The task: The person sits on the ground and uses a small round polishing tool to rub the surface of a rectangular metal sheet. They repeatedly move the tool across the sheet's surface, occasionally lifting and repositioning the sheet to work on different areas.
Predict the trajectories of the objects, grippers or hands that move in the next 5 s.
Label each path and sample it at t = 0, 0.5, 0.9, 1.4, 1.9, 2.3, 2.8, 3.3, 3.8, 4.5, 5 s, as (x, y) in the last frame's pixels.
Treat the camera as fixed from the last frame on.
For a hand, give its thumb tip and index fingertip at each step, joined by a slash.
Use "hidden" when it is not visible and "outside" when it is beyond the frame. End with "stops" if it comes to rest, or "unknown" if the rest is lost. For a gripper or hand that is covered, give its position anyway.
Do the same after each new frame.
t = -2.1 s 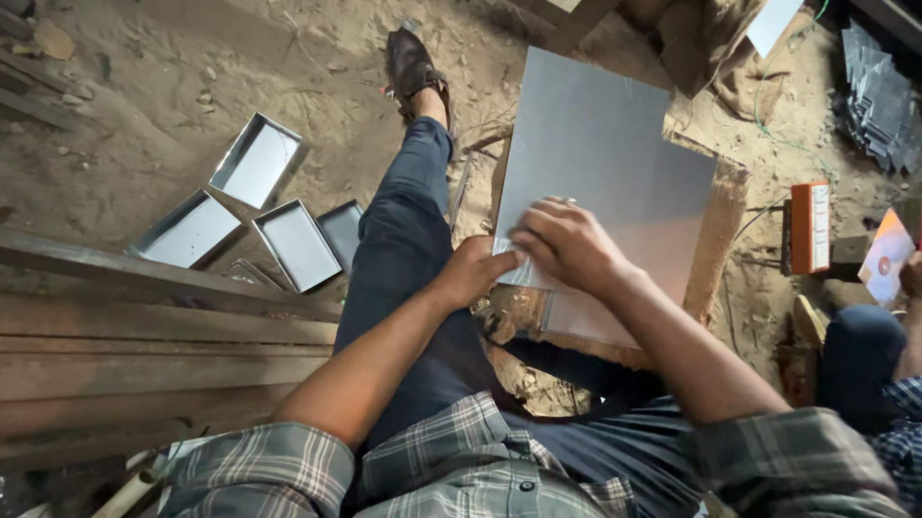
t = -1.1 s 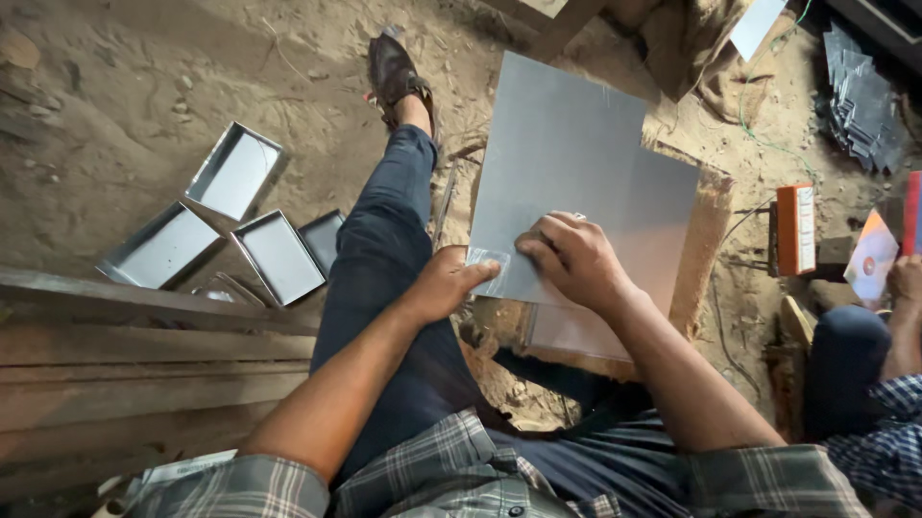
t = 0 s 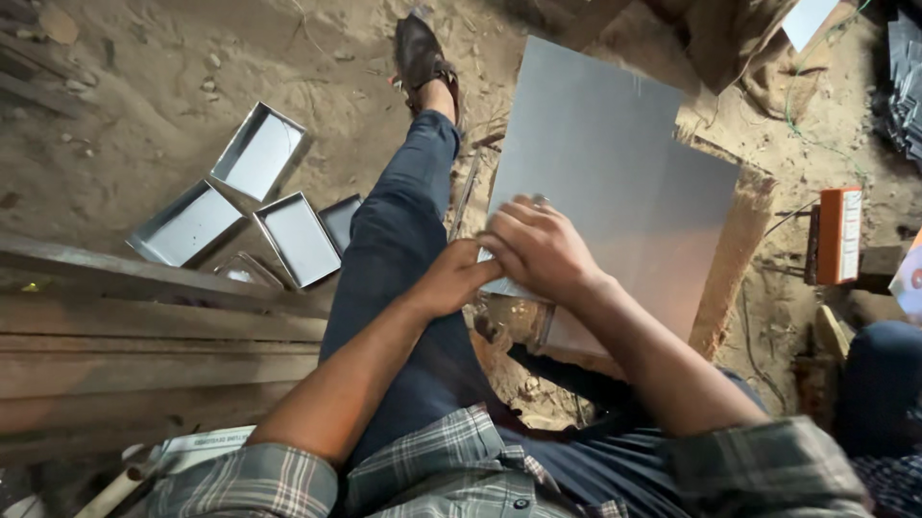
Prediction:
rectangular grey metal sheet: (583, 176) (568, 201) (532, 178) (534, 190) (613, 283) (640, 270) (640, 266) (609, 264) (618, 276) (610, 265) (613, 266)
small square metal piece: (493, 276) (488, 272) (455, 252) (450, 249) (547, 418) (494, 235) (536, 250) (498, 283) stops
small round polishing disc: (486, 237) (558, 270) (587, 305) (623, 347) (656, 388) (726, 370) (713, 359) (688, 334) (705, 349) stops
left hand: (502, 270)/(508, 275) (492, 266)/(496, 271) (468, 255)/(467, 242) (477, 258)/(463, 246) (558, 412)/(555, 409) (521, 246)/(508, 227) (555, 241)/(549, 240) (509, 272)/(506, 273) (509, 274)/(496, 250) (498, 286)/(492, 286) (498, 282)/(496, 279)
right hand: (489, 246)/(499, 240) (552, 269)/(558, 269) (793, 400)/(777, 393) (594, 391)/(575, 384) (673, 378)/(659, 368) (749, 374)/(729, 343) (738, 365)/(723, 328) (709, 333)/(704, 305) (720, 347)/(717, 324) (718, 340)/(711, 324) (716, 341)/(706, 322)

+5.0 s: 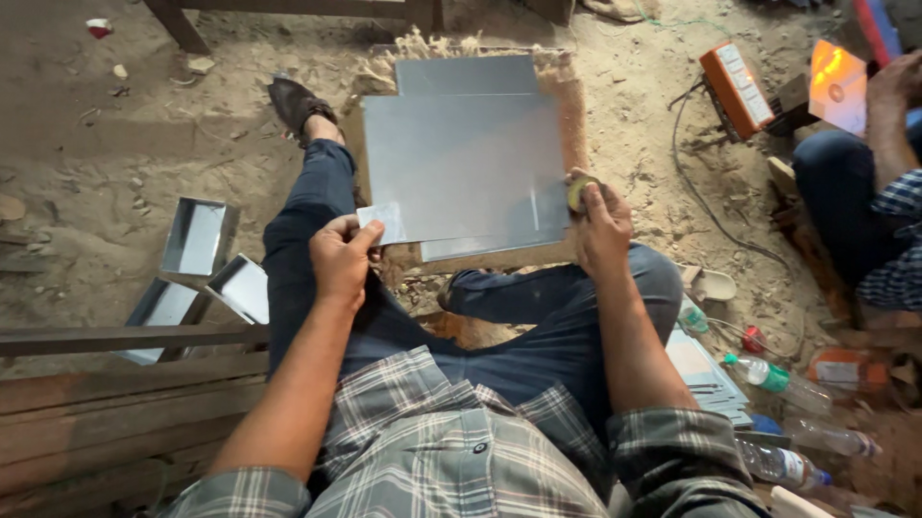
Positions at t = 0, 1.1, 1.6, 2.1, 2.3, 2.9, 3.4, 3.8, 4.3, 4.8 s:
small square metal piece: (380, 223) (403, 233) stops
small round polishing disc: (582, 194) (570, 207) stops
left hand: (377, 223)/(375, 223) (390, 228)/(386, 237) (392, 228)/(384, 233) (396, 254)/(385, 229) (395, 250)/(386, 231) (392, 250)/(385, 227) (394, 249)/(386, 204) (393, 254)/(386, 210) (393, 253)/(386, 210) (398, 251)/(374, 217)
right hand: (588, 188)/(576, 177) (578, 196)/(571, 205) (576, 195)/(568, 201) (579, 193)/(572, 191) (577, 194)/(570, 193) (577, 195)/(567, 199) (576, 193)/(570, 190) (574, 195)/(567, 198) stops

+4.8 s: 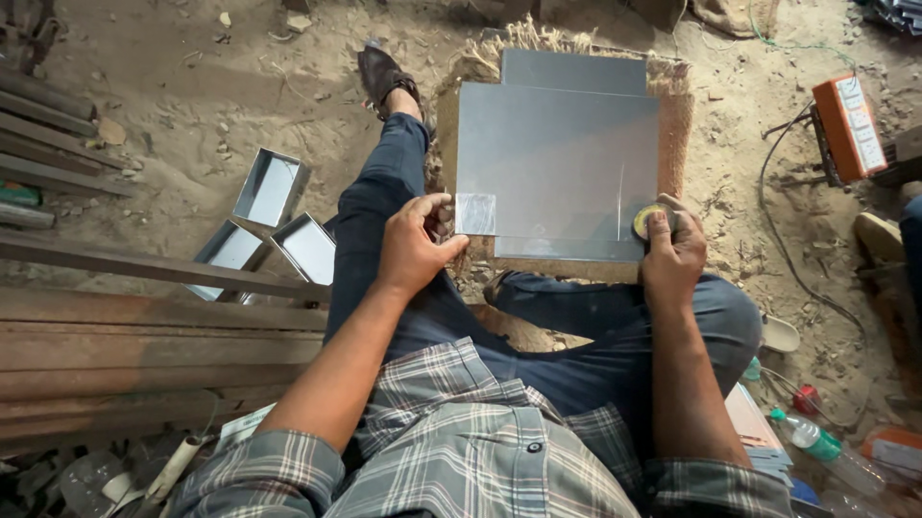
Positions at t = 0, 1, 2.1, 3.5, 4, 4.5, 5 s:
small round polishing disc: (648, 222) (647, 223) (547, 214) (503, 213) (509, 239) (515, 228) (509, 240)
left hand: (465, 237)/(448, 198) (464, 236)/(453, 201) (484, 208)/(455, 215) (481, 206)/(471, 207) stops
right hand: (659, 213)/(650, 214) (654, 213)/(646, 221) (540, 216)/(545, 221) (501, 206)/(508, 221) (500, 232)/(508, 246) (514, 233)/(519, 207) (502, 229)/(512, 216)

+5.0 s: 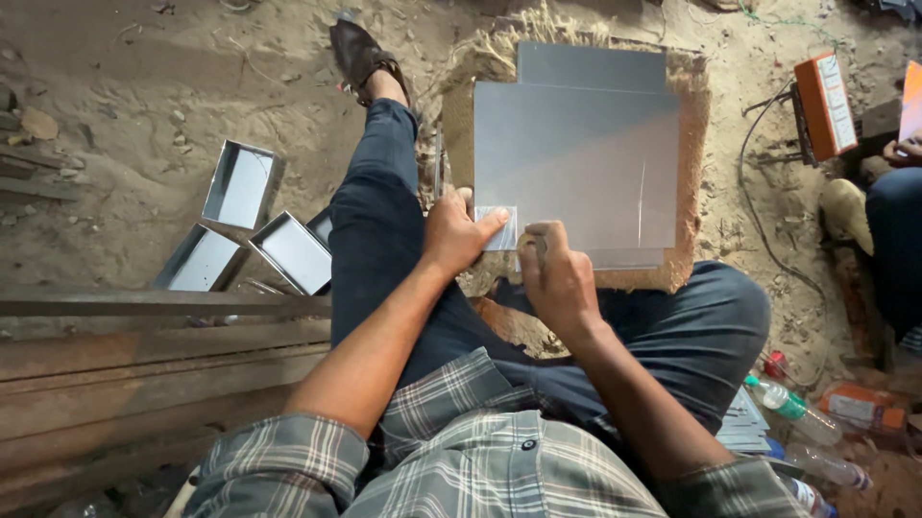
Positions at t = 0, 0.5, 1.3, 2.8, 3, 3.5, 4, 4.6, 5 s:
rectangular grey metal sheet: (575, 168) (569, 167) (572, 168) (572, 163) (570, 160) (575, 166) (544, 175) (552, 168) (547, 164)
small square metal piece: (496, 227) (491, 227) (489, 221) (494, 219) (493, 218) (493, 220) (457, 222) (465, 217) (471, 220)
small round polishing disc: (532, 245) (529, 235) (563, 278) (527, 235) (526, 218) (550, 267) (552, 266) (528, 222) (499, 189)
left hand: (503, 212)/(485, 211) (500, 212)/(487, 210) (494, 210)/(476, 216) (496, 215)/(480, 207) (496, 215)/(477, 212) (492, 216)/(472, 212) (460, 216)/(452, 213) (476, 216)/(479, 222) (481, 217)/(478, 223)
right hand: (525, 234)/(533, 220) (520, 230)/(531, 215) (558, 279)/(565, 254) (524, 239)/(533, 201) (525, 226)/(533, 188) (542, 282)/(557, 241) (548, 278)/(565, 237) (534, 226)/(540, 195) (494, 189)/(497, 168)

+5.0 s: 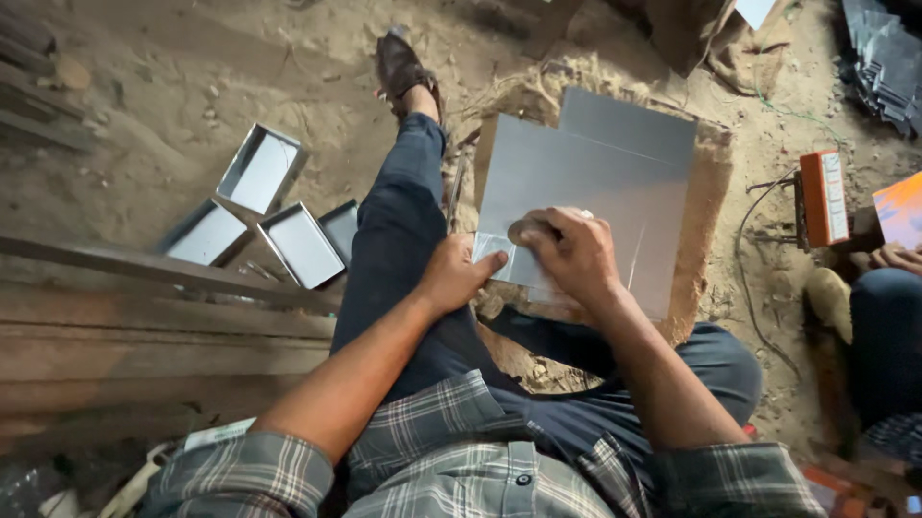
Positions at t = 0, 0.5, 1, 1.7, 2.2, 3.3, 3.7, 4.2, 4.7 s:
small round polishing disc: (529, 233) (522, 221) (502, 217) (504, 221) (516, 225) (476, 215) (473, 216) (470, 214) (483, 213)
right hand: (524, 232)/(531, 212) (512, 220)/(513, 208) (498, 214)/(497, 210) (497, 217)/(495, 212) (503, 222)/(505, 211) (477, 219)/(478, 212) (476, 217)/(476, 215) (475, 219)/(473, 213) (488, 220)/(484, 210)

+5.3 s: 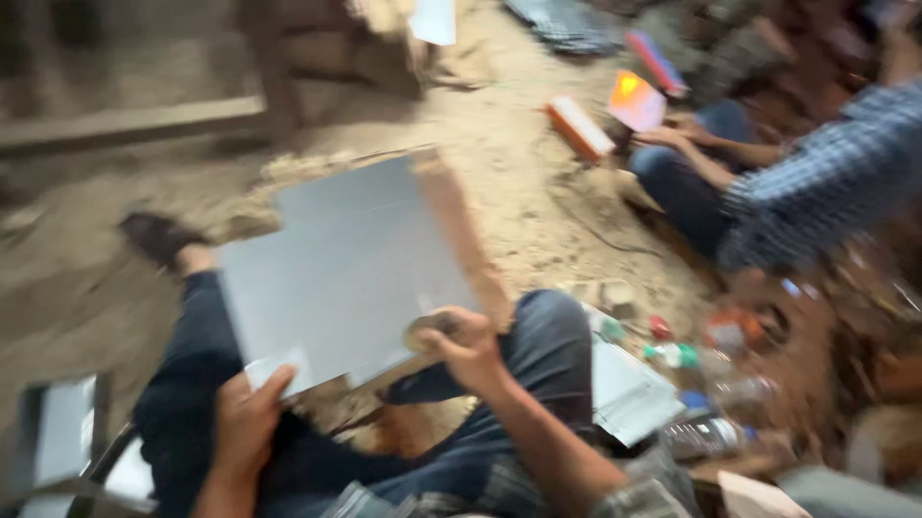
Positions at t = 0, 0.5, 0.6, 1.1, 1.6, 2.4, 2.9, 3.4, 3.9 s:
rectangular grey metal sheet: (343, 295) (323, 301) (322, 298) (331, 295) (335, 288) (364, 287) (357, 298) (339, 289) (383, 301)
small square metal piece: (279, 374) (250, 376) (251, 376) (259, 372) (266, 368) (301, 366) (288, 384) (281, 365) (372, 391)
small round polishing disc: (428, 334) (440, 330) (434, 335) (417, 343) (422, 330) (262, 343) (252, 357) (409, 364) hidden
left hand: (287, 371)/(296, 372) (255, 360)/(268, 338) (243, 350)/(271, 340) (264, 345)/(275, 326) (275, 361)/(270, 353) (313, 347)/(316, 344) (302, 362)/(300, 371) (283, 349)/(291, 349) (373, 391)/(380, 399)
right hand: (423, 333)/(421, 328) (442, 322)/(438, 324) (436, 326)/(432, 328) (414, 343)/(416, 341) (417, 333)/(419, 327) (263, 346)/(262, 342) (259, 359)/(251, 344) (402, 361)/(397, 345) (406, 345)/(394, 343)

